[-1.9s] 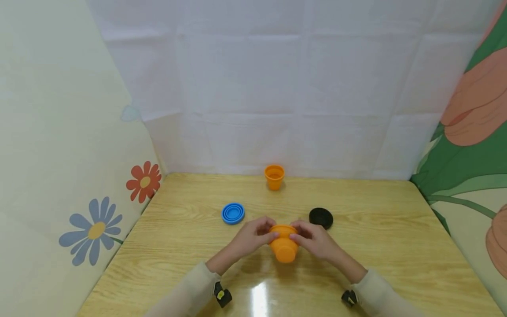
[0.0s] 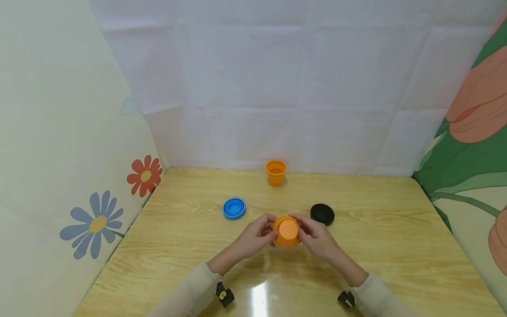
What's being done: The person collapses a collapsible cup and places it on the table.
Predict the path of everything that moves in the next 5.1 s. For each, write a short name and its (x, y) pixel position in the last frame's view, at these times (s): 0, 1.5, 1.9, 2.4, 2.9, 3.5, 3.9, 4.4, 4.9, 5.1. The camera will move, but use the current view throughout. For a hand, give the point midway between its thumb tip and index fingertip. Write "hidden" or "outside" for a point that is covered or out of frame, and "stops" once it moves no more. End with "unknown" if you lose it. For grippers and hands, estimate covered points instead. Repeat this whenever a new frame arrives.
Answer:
orange collapsible cup: (288, 231) (283, 235) (284, 237) (284, 243) (284, 236) (288, 225) stops
left hand: (263, 226) (259, 222) (261, 224) (263, 228) (261, 223) (263, 215) (267, 216) (268, 216) stops
right hand: (275, 221) (275, 222) (275, 225) (274, 227) (277, 224) (280, 218) (283, 213) stops

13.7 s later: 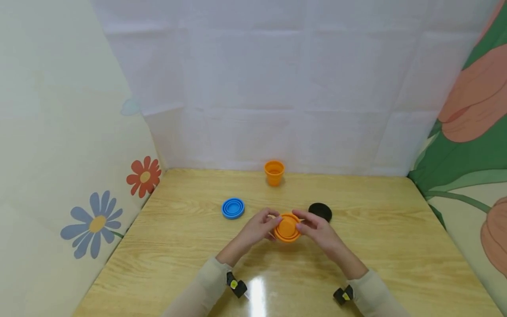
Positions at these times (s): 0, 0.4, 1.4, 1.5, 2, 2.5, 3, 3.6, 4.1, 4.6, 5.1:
left hand: (265, 216) (267, 221) (268, 224) (268, 223) (267, 216) (266, 217) (268, 219) (267, 218) (265, 214) (265, 221) (267, 227)

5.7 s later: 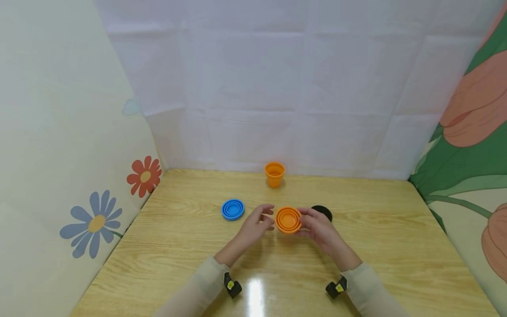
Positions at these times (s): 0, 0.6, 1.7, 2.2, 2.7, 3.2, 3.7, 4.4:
orange collapsible cup: (288, 220) (282, 214) (276, 212) stops
left hand: (258, 212) (257, 209) (251, 206) (251, 204) (251, 202) (248, 174) (249, 169) (257, 171)
right hand: (280, 213) (275, 209) (267, 205) (266, 203) (270, 196) (270, 177) (266, 169) (266, 170)

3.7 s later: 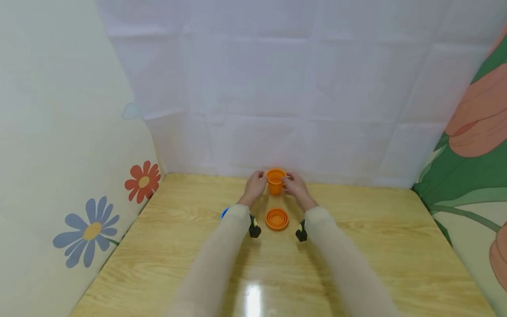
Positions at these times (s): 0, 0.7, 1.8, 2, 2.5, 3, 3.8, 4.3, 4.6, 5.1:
orange collapsible cup: (276, 181) (278, 180) (281, 219) (281, 226) (286, 245) (288, 249) (292, 243) (288, 233) (290, 238) (293, 243)
left hand: (250, 174) (258, 177) (262, 207) (262, 214) (264, 230) (265, 236) (269, 237) (266, 224) (266, 229) (268, 231)
right hand: (267, 175) (267, 176) (272, 210) (272, 218) (277, 234) (279, 240) (279, 233) (280, 227) stops

